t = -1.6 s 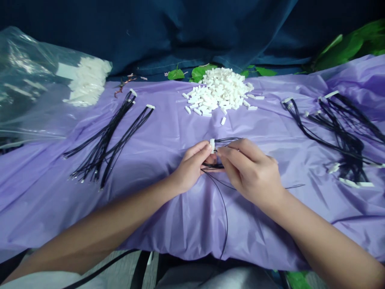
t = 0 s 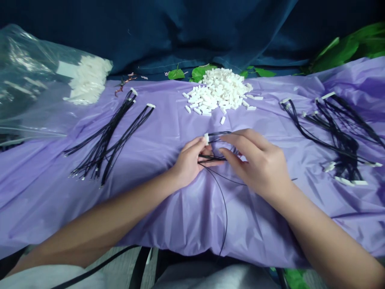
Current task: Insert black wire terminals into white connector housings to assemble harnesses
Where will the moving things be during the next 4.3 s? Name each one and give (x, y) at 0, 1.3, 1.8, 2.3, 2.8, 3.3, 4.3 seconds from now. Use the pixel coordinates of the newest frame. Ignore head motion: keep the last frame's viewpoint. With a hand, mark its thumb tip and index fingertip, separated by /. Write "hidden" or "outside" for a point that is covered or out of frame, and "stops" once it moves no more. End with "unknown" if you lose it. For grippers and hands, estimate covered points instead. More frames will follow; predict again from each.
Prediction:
black wire harness with white connectors: (217, 157) (225, 144) (227, 147) (217, 158) (217, 159) stops
left hand: (209, 137)/(209, 145) (199, 133)/(199, 142) (207, 137)/(205, 146) (209, 141)/(210, 148) (211, 141)/(211, 149) (210, 140)/(211, 150) (213, 141)/(213, 148)
right hand: (229, 150)/(221, 142) (329, 93)/(285, 108) (256, 143)/(257, 133) (222, 154)/(219, 152) (222, 152)/(219, 151) (222, 153)/(219, 152) (215, 153)/(219, 153)

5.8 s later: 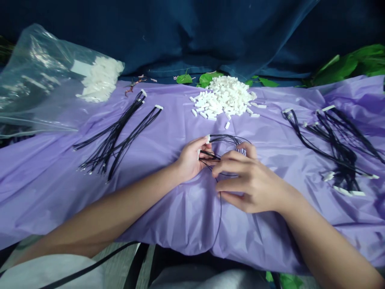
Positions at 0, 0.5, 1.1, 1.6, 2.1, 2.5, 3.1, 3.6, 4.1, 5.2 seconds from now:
black wire harness with white connectors: (225, 148) (233, 152) (227, 160) (226, 161) (226, 161) (226, 162) (223, 162) (221, 161) (217, 162) (215, 163)
left hand: (209, 137)/(209, 144) (211, 138)/(210, 143) (218, 141)/(216, 148) (217, 143)/(218, 148) (216, 143)/(216, 150) (217, 144)/(217, 151) (217, 143)/(218, 150) (216, 142)/(217, 149) (217, 141)/(215, 148) (219, 141)/(214, 148)
right hand: (222, 189)/(224, 192) (286, 109)/(273, 118) (234, 153)/(233, 153) (231, 151)/(231, 152) (232, 151)/(232, 153) (230, 152)/(231, 153) (227, 151)/(229, 152) (226, 149)/(228, 150) (219, 150)/(223, 152) (216, 151)/(216, 151)

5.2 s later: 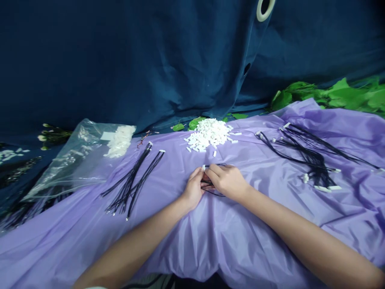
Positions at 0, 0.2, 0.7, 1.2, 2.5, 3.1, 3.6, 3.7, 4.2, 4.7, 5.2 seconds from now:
black wire harness with white connectors: (209, 185) (209, 185) (213, 185) (213, 186) (214, 188) (216, 189) stops
left hand: (207, 168)/(206, 174) (206, 166)/(207, 173) (208, 175)/(209, 166) (208, 179)/(207, 167) (208, 173)/(209, 181) (208, 173)/(209, 179) (207, 171)/(207, 180) (206, 170)/(205, 180) (204, 171)/(204, 182) (206, 172)/(204, 183) (207, 172)/(206, 183)
right hand: (208, 176)/(209, 176) (210, 172)/(211, 173) (215, 175)/(213, 173) (215, 178)/(213, 178) (216, 180)/(215, 180) (221, 174)/(219, 174) (216, 182)/(213, 179) stops

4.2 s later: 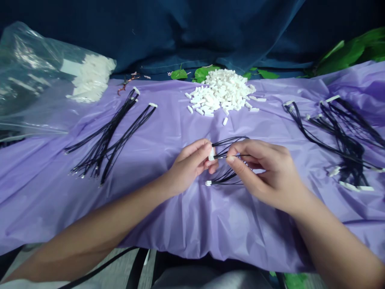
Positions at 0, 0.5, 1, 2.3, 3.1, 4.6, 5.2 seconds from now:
black wire harness with white connectors: (226, 170) (226, 171) (226, 173) (229, 172) (227, 176) (237, 189) (250, 142)
left hand: (212, 144)/(208, 159) (215, 145)/(208, 159) (216, 146)/(210, 160) (222, 158)/(218, 139) (220, 164)/(215, 145) (219, 137)/(223, 120) (222, 162)/(226, 150)
right hand: (231, 164)/(228, 160) (231, 165)/(228, 160) (229, 163)/(224, 159) (228, 158)/(227, 154) (227, 161)/(224, 158) (239, 143)/(236, 149) (310, 93)/(298, 104)

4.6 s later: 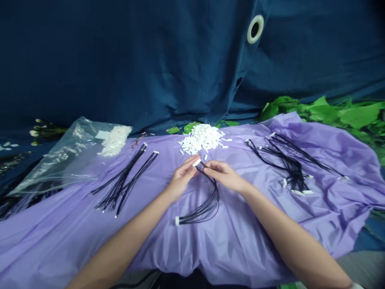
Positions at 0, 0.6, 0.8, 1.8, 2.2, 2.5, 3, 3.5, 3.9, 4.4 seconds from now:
black wire harness with white connectors: (211, 199) (217, 169) (216, 169) (204, 154) (202, 157) (202, 149) (200, 147) (200, 151) (200, 151) (206, 158)
left hand: (196, 168)/(199, 158) (202, 184)/(205, 177) (200, 190)/(199, 177) (171, 156)/(167, 155) (169, 155)/(167, 156) (178, 160)/(175, 161) (164, 152)/(162, 153) (167, 153)/(165, 156) (163, 151)/(160, 154) (174, 158)/(171, 157)
right hand: (204, 170)/(207, 174) (237, 141)/(238, 145) (240, 142)/(239, 144) (243, 154)/(242, 145) (242, 156)/(240, 149) (230, 154)/(229, 150) (236, 146)/(237, 144) (236, 146)/(238, 144) (239, 142)/(240, 142) (239, 148)/(238, 146)

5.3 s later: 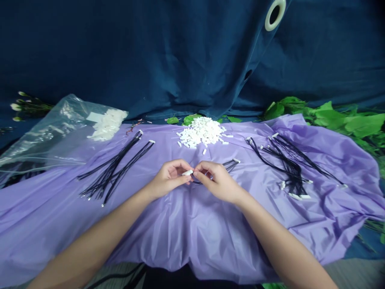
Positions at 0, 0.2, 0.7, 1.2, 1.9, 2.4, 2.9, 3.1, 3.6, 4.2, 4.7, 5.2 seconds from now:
black wire harness with white connectors: (199, 178) (199, 180) (197, 178) (191, 163) (180, 160) (176, 159) (194, 167) (192, 166) (203, 175) (206, 184) (226, 167) (195, 170)
left hand: (194, 179)/(192, 173) (194, 180)/(192, 175) (184, 175)/(182, 171) (148, 144)/(149, 142) unknown
right hand: (196, 173)/(195, 179) (197, 175)/(197, 180) (207, 183)/(212, 186) (231, 171)/(234, 173) (231, 192)/(228, 179) (229, 189)/(228, 176) (213, 164)/(210, 155) (193, 180)/(191, 171) (196, 175)/(193, 173) (200, 187)/(198, 188) (200, 189)/(204, 193) (223, 164)/(224, 175)

